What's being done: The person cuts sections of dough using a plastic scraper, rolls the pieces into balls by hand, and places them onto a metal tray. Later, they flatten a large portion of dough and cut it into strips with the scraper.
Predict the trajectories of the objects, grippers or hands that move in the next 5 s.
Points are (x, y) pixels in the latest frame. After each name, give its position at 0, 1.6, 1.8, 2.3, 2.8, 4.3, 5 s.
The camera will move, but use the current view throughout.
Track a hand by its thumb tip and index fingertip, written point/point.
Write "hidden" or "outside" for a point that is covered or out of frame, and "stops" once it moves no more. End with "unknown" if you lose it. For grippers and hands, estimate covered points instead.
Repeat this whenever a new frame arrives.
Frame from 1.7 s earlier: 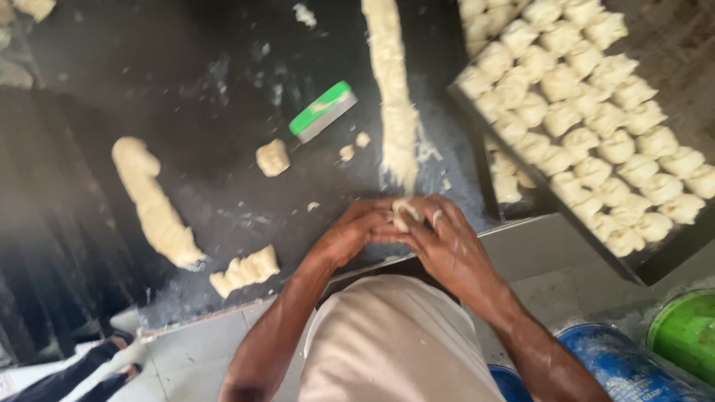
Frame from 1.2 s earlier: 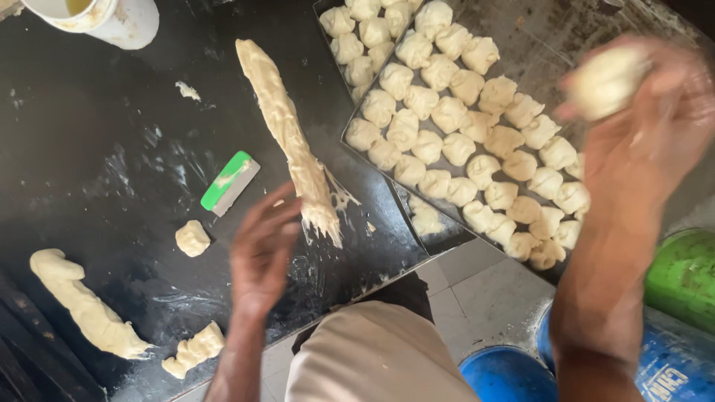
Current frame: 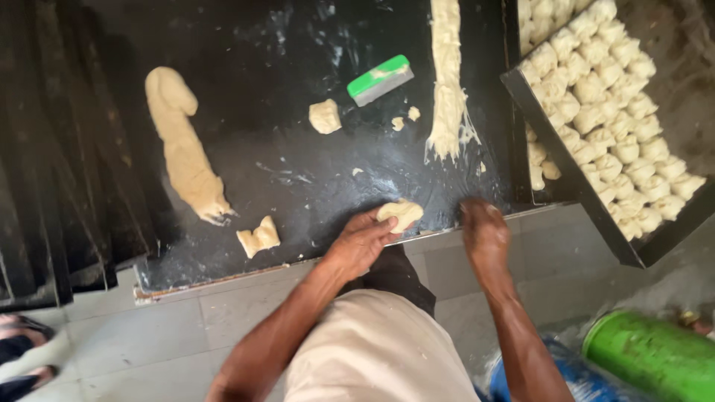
small dough piece: (400, 213) (446, 189) (498, 165) (644, 79) hidden hidden hidden
small dough piece: (258, 237) (258, 237) (258, 237) (258, 237) (236, 223) (331, 172) (337, 227)
left hand: (398, 220)/(408, 207) (430, 198)/(436, 186) (463, 179)/(478, 174) (447, 81)/(461, 70) (252, 236)/(233, 213) (326, 179)/(333, 167) (327, 245)/(336, 230)
right hand: (471, 206)/(468, 200) (446, 195)/(445, 176) (488, 193)/(491, 171) (676, 94)/(675, 92) (480, 103)/(480, 89) (375, 216)/(367, 202) (337, 249)/(339, 227)

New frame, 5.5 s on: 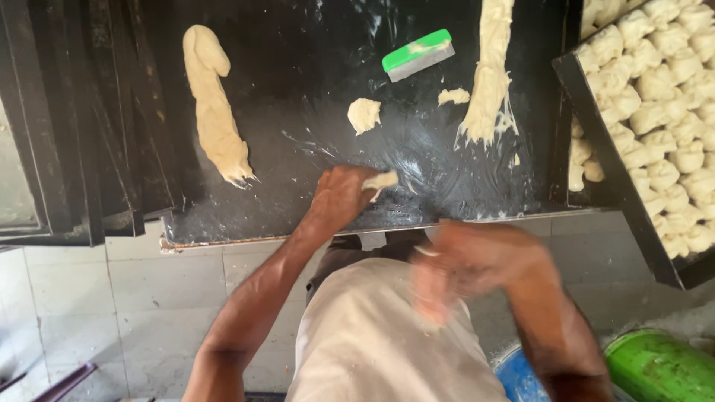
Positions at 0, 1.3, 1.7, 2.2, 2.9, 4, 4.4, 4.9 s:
green plastic dough scraper: (418, 55) (418, 55) (418, 55) (418, 55) (418, 55) (376, 167) (453, 170) (532, 151)
long dough strip: (493, 61) (470, 56) (450, 118) (432, 209) (436, 207) (445, 192) hidden hidden
small dough piece: hidden hidden hidden hidden hidden hidden (356, 199) (365, 167)
left hand: (379, 191)/(383, 176) outside (485, 79)/(486, 56) (410, 188)/(403, 192) (328, 212)/(319, 197) (332, 239)/(322, 208) (345, 196)/(351, 176) (361, 177)/(359, 152)
right hand: (410, 238)/(401, 226) (622, 156)/(645, 138) (462, 129)/(490, 111) (491, 226)/(505, 184) (372, 204)/(375, 154) (357, 181)/(360, 156) (433, 171)/(446, 150) (516, 153)/(540, 126)

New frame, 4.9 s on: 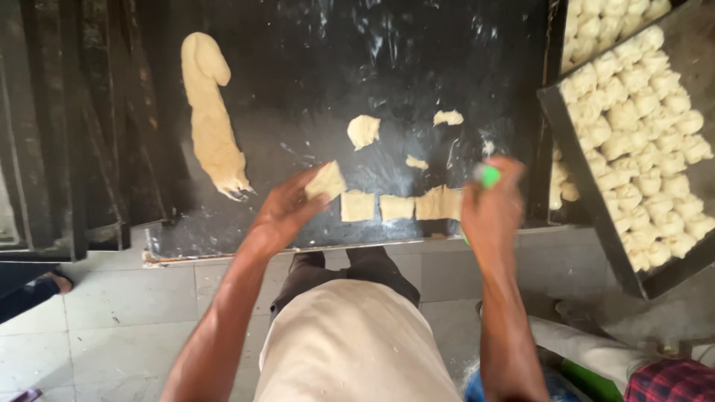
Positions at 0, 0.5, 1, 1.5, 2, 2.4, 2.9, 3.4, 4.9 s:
green plastic dough scraper: (486, 181) (499, 138) (490, 150) stops
small dough piece: (326, 182) (361, 173) (350, 161) (375, 204) (395, 210) (450, 180) (635, 190) hidden hidden
small dough piece: hidden (461, 191) hidden hidden hidden hidden hidden (453, 200) (443, 193)
left hand: (321, 193)/(322, 166) (360, 182)/(354, 165) (352, 169)/(345, 155) (373, 202)/(391, 186) (392, 211)/(403, 196) (441, 184)/(444, 169) (598, 169)/(635, 158) (439, 223)/(461, 208) (434, 199)/(432, 182)
right hand: (472, 180)/(495, 158) (497, 114)/(507, 100) (412, 178)/(402, 164) (380, 224)/(386, 200) (415, 224)/(410, 215) (460, 194)/(464, 167) (643, 200)/(650, 194) (562, 222)/(570, 212) (454, 207)/(456, 184)

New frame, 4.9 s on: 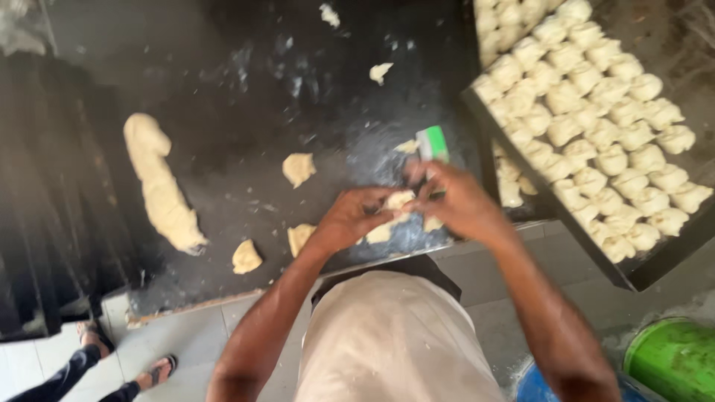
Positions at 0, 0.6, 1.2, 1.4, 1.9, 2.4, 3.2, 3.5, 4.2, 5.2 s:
small dough piece: (399, 201) (600, 170) hidden hidden hidden hidden hidden hidden hidden hidden
small dough piece: (380, 232) (380, 232) (360, 210) (324, 174) (349, 142) (317, 228) (348, 199) (411, 199) outside hidden
small dough piece: (326, 227) (326, 227) (326, 227) (326, 227) (326, 227) (326, 227) (326, 227) (326, 227) hidden (278, 221)
left hand: (394, 208)/(392, 191) (485, 151)/(511, 131) (359, 235)/(370, 216) (306, 172)/(320, 165) (363, 145)/(360, 131) (341, 229)/(347, 199) (358, 205)/(360, 185) (403, 206)/(408, 187) (444, 135)/(462, 121) (287, 221)/(289, 203)
right hand: (407, 213)/(404, 190) (627, 171)/(623, 165) (430, 241)/(438, 222) (380, 208)/(383, 200) (406, 219)/(389, 202) (350, 219)/(350, 205) (396, 242)/(382, 226) (413, 212)/(416, 182) outside (380, 190)/(383, 176)

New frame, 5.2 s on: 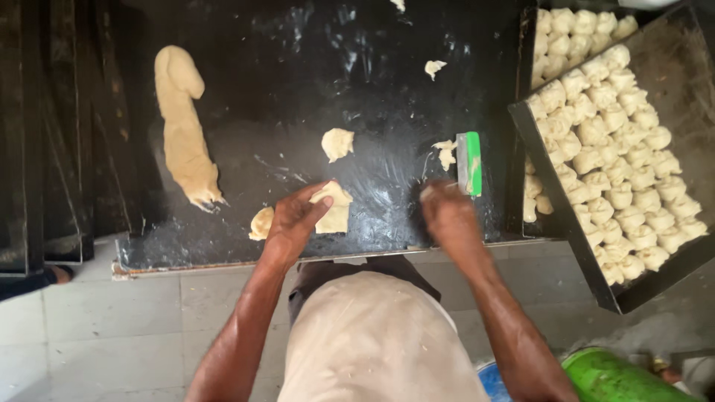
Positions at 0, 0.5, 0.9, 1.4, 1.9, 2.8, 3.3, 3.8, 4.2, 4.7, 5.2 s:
small dough piece: (332, 197) (342, 215) (322, 228) (346, 207) (452, 182) hidden hidden hidden hidden hidden hidden
small dough piece: (332, 221) (332, 221) (332, 221) (332, 221) (332, 221) (332, 221) (285, 197) (282, 214) (296, 226) (355, 228) (468, 192)
left hand: (332, 200)/(331, 183) (346, 210)/(353, 192) (342, 226)/(361, 214) (353, 217)/(361, 195) (430, 194)/(440, 186) (340, 187)/(349, 165) (287, 208)/(284, 183) (278, 228)/(277, 201) (300, 231)/(309, 199) (348, 241)/(357, 206) (455, 191)/(478, 183)
right hand: (422, 191)/(428, 178) (385, 229)/(384, 203) (339, 246)/(348, 223) (374, 215)/(374, 199) (444, 209)/(448, 182) (629, 61)/(636, 50) (395, 156)/(390, 142) (336, 167)/(323, 156) (300, 229)/(298, 212) (362, 228)/(360, 207) (466, 199)/(480, 176)

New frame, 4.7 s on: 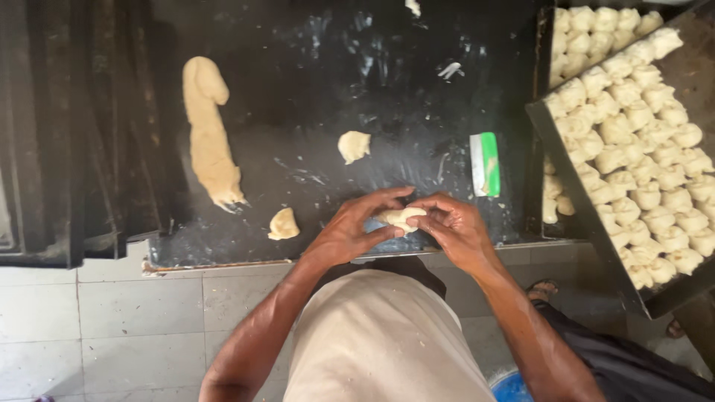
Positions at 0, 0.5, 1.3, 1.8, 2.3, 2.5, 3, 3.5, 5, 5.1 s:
ragged dough lump: (354, 146) (354, 146) (354, 146) (329, 159) (336, 156) (339, 155) (339, 155) (339, 155) (339, 155) hidden
small dough piece: (402, 218) (518, 182) hidden hidden hidden hidden hidden hidden hidden hidden
small dough piece: (283, 223) (283, 223) (270, 216) (290, 174) (354, 159) (372, 205) (345, 220) (423, 195) hidden hidden
left hand: (396, 230)/(405, 196) (506, 181)/(528, 173) (286, 219)/(262, 202) (289, 185)/(280, 163) (355, 163)/(353, 145) (359, 207)/(374, 188) (343, 220)/(362, 207) (425, 199)/(436, 186) (189, 243)/(171, 223) (193, 242)/(170, 220)
right hand: (412, 217)/(409, 197) (513, 190)/(527, 167) (622, 68)/(618, 74) (330, 168)/(329, 163) (422, 222)/(414, 210) (391, 227)/(401, 198) (346, 239)/(344, 223) (425, 221)/(436, 184) (201, 141)/(203, 104) (153, 100)/(172, 70)

